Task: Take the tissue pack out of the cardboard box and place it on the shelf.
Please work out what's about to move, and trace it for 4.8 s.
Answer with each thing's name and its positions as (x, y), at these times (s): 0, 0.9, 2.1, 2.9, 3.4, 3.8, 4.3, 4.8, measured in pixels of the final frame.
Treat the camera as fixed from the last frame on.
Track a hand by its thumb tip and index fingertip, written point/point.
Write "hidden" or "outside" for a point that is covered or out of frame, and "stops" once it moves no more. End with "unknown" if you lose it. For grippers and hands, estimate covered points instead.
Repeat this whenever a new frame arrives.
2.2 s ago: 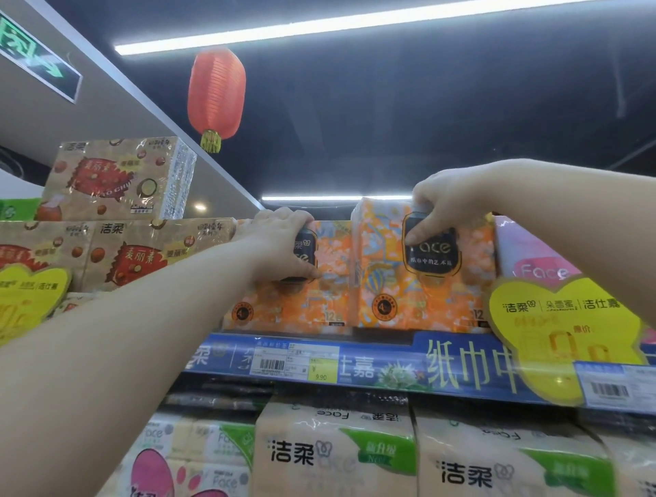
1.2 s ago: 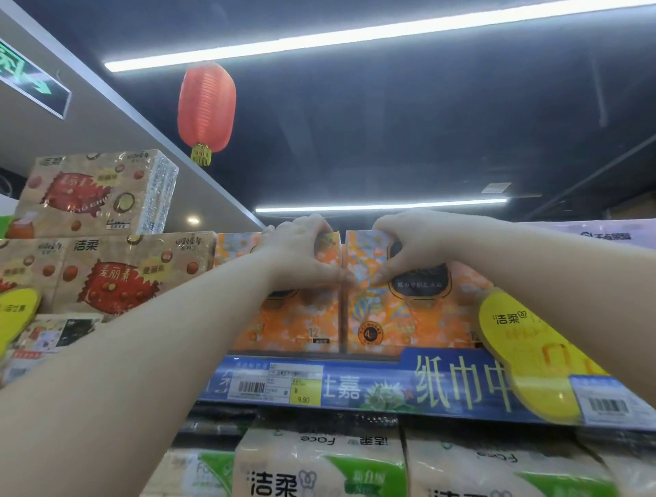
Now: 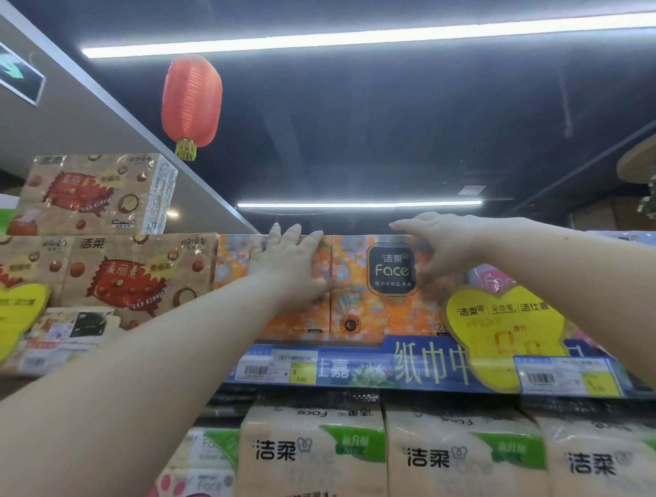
left hand: (339, 274)/(320, 222) outside/(466, 442) unknown
right hand: (411, 281)/(387, 219) outside/(595, 415) unknown

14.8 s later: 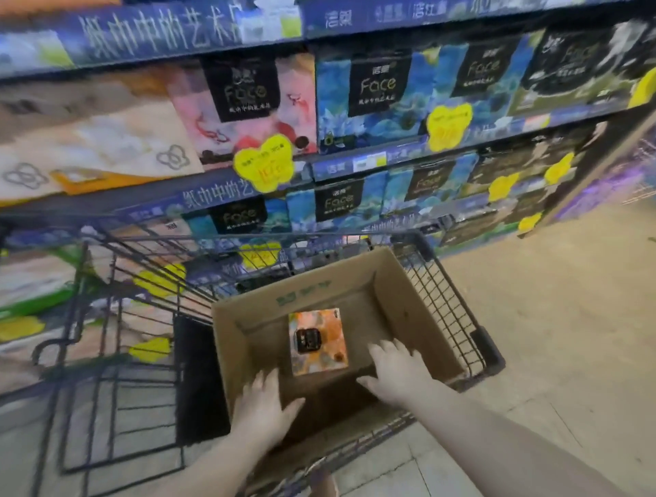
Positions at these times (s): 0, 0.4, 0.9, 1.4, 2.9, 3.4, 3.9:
orange Face tissue pack: (318, 341) (318, 341) (315, 340) (324, 357) hidden hidden hidden
left hand: (304, 388)/(274, 360) (297, 358)/(277, 356) (310, 362)/(311, 372) (310, 363)/(303, 373) unknown
right hand: (357, 371)/(367, 338) (341, 333)/(346, 315) (317, 326)/(312, 309) (326, 348)/(331, 321) unknown

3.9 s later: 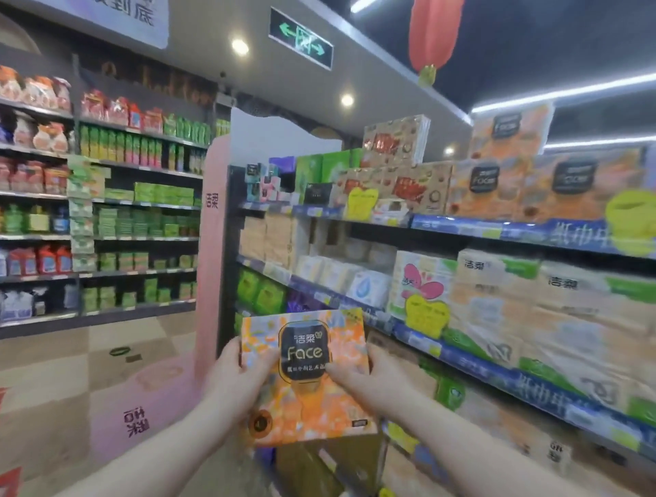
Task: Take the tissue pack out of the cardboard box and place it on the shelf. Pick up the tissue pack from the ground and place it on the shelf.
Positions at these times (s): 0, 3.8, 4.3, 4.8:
orange Face tissue pack: (309, 375) (597, 105) hidden hidden
left hand: (286, 343)/(270, 347) (441, 143)/(430, 131) (282, 234)/(272, 221) (219, 312)/(211, 302)
right hand: (324, 362)/(344, 351) (495, 125)/(504, 97) (323, 224)/(326, 207) (257, 298)/(257, 286)

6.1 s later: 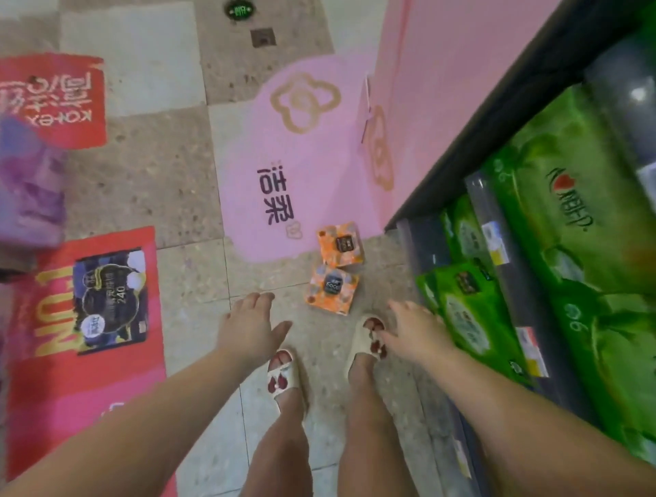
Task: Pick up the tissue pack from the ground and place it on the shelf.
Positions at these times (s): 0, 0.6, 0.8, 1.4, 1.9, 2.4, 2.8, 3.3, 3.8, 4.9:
orange Face tissue pack: (332, 289) (332, 289) (334, 286) (336, 298) (344, 291) (452, 431) outside hidden hidden hidden
left hand: (289, 317)/(270, 290) (321, 286)/(303, 273) (324, 285)/(304, 275) (323, 291)/(319, 287) (329, 282)/(320, 246) (434, 400)/(441, 379) outside unknown
right hand: (378, 327)/(388, 304) (355, 284)/(364, 277) (349, 290)/(363, 283) (346, 286)/(352, 286) (362, 277)/(378, 284) (517, 450)/(524, 451) outside unknown

